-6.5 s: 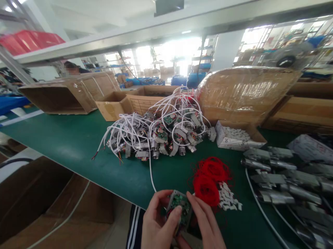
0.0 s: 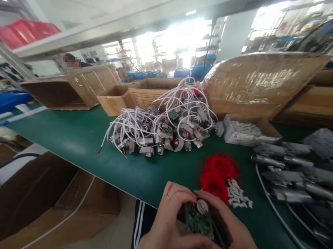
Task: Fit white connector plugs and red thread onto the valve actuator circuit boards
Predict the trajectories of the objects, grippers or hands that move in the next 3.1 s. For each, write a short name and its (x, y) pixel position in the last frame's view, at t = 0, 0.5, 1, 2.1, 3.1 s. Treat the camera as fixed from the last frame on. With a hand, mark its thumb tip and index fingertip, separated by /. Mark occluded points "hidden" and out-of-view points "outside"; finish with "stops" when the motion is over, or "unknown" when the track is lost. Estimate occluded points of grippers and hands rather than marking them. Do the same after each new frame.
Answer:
valve actuator with white cable: (199, 220) (198, 219) (198, 219) (195, 213) (197, 214)
small white connector plug: hidden hidden hidden (246, 200) (251, 216)
left hand: outside/(195, 205) (211, 239)/(197, 198) outside/(201, 199) (200, 236)/(187, 188) (202, 233)/(194, 192)
right hand: (199, 232)/(197, 197) (195, 234)/(195, 199) (199, 232)/(198, 197) (255, 204)/(248, 204) (251, 215)/(247, 215)

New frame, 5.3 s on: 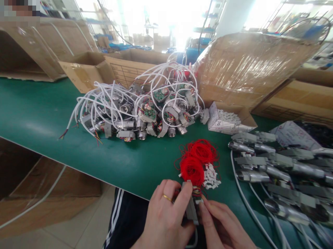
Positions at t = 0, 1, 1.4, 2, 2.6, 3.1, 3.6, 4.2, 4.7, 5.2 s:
valve actuator with white cable: (191, 207) (187, 206) (165, 205) (164, 216) (162, 218) (166, 207) (173, 201) (174, 197) stops
small white connector plug: (199, 201) (194, 203) (161, 205) (158, 223) (156, 225) (160, 214) (170, 201) (171, 195) stops
thin red thread loop: hidden hidden hidden hidden hidden hidden hidden hidden (186, 157) (213, 144)
left hand: (181, 208)/(191, 183) (183, 207)/(191, 185) (163, 216)/(166, 182) (153, 227)/(161, 195) (151, 230)/(159, 196) (155, 220)/(158, 188) (172, 220)/(167, 182) (173, 215)/(166, 178) stops
right hand: (203, 207)/(200, 206) (200, 210)/(193, 207) (178, 204)/(176, 183) (165, 223)/(162, 196) (161, 221)/(160, 198) (167, 217)/(168, 189) (225, 192)/(222, 182) (186, 171)/(180, 170) (189, 151)/(187, 157) (221, 139)/(221, 141)

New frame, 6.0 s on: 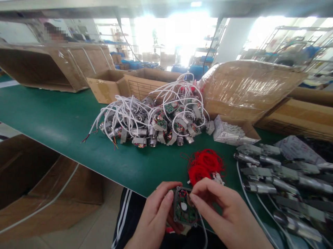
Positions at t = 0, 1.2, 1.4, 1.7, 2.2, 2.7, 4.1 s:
left hand: (172, 189)/(181, 188) (179, 192)/(184, 193) (179, 191)/(183, 193) (178, 193)/(183, 193) (179, 194)/(185, 196) (179, 192)/(184, 194) (177, 193)/(181, 183)
right hand: (193, 196)/(193, 210) (187, 187)/(186, 196) (185, 189)/(184, 196) (186, 189)/(185, 196) (185, 190)/(185, 196) (189, 188)/(190, 195) (191, 214)/(187, 195)

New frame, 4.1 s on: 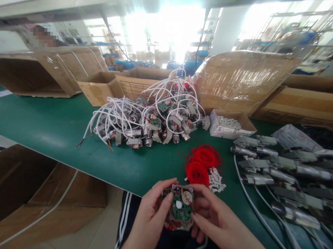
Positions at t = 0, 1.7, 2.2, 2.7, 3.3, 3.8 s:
valve actuator with white cable: (182, 205) (193, 203) (231, 200) (268, 206) (272, 208) (275, 199)
small white connector plug: (178, 204) (181, 187) (207, 182) hidden hidden hidden
thin red thread loop: (182, 202) (188, 193) (215, 188) hidden hidden hidden
left hand: (171, 192)/(177, 182) (195, 216)/(182, 195) (225, 204)/(204, 188) (249, 230)/(246, 198) (241, 219)/(255, 207) (175, 169)/(177, 177)
right hand: (186, 212)/(184, 193) (212, 203)/(200, 190) unknown

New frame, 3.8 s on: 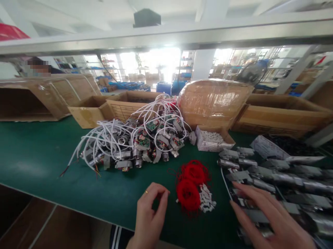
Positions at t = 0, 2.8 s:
valve actuator with white cable: (176, 146) outside
left hand: (164, 192)/(167, 201) outside/(178, 248)

